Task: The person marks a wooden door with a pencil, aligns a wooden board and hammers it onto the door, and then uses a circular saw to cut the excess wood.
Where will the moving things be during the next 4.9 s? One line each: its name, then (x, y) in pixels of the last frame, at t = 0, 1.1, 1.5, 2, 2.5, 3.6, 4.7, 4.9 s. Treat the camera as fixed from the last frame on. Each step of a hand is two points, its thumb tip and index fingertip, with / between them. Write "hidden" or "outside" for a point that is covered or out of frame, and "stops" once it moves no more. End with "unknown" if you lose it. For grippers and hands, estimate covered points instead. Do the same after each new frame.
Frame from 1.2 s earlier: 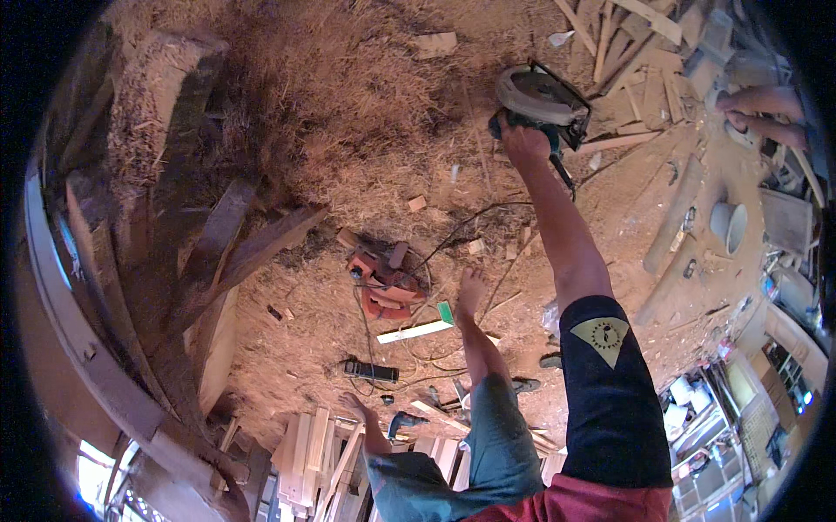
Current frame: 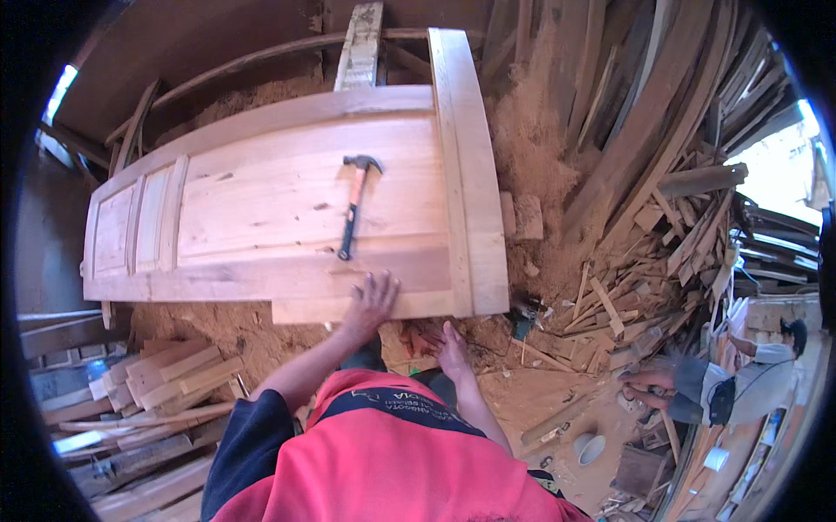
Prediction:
L-shaped wooden saw guide: (468, 183) (274, 99) (108, 233) (82, 391) (124, 459) (184, 506) hidden hidden
left hand: (380, 307)/(393, 282) (297, 311)/(274, 277) (215, 327)/(180, 323) (127, 343)/(118, 367) (114, 405)/(132, 431) (177, 518)/(186, 521) (174, 363)/(175, 362) (183, 348)/(183, 346)
right hand: (445, 328)/(437, 326) (317, 269)/(329, 237) (169, 301)/(166, 286) (90, 374)/(91, 369) (101, 414)/(101, 417) (172, 352)/(176, 344) (273, 404)/(279, 399) (307, 425)/(311, 422)

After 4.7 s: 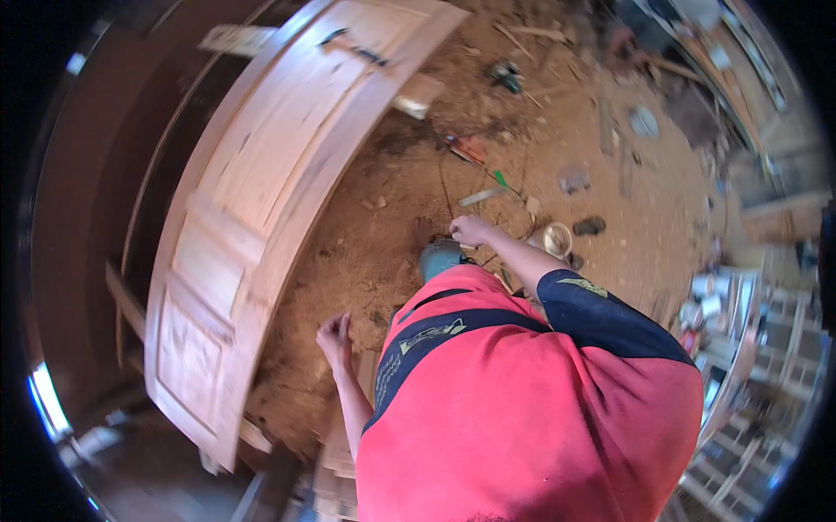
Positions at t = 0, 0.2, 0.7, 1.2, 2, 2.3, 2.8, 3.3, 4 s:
orange electric planer: (466, 149) (466, 149) (466, 149) (466, 149) (466, 149) (466, 149) (468, 151) (478, 159) (525, 69)
black power cord: (444, 189) (444, 189) (444, 189) (444, 189) (458, 149) (523, 132) (523, 132) (523, 132) hidden
left hand: (346, 314)/(347, 317) (340, 306)/(338, 312) (375, 147)/(373, 147) (425, 52)/(424, 46) (447, 117)/(438, 118) (442, 169)/(433, 170) (443, 138)/(435, 132) (429, 48)/(429, 38) (429, 62)/(429, 57)
right hand: (454, 236)/(452, 232) (491, 237)/(490, 236) (478, 216)/(480, 217) (459, 175)/(460, 180) (438, 166)/(440, 171) (508, 181)/(522, 180) (465, 156)/(465, 155) (473, 171)/(485, 176) (530, 95)/(538, 83)

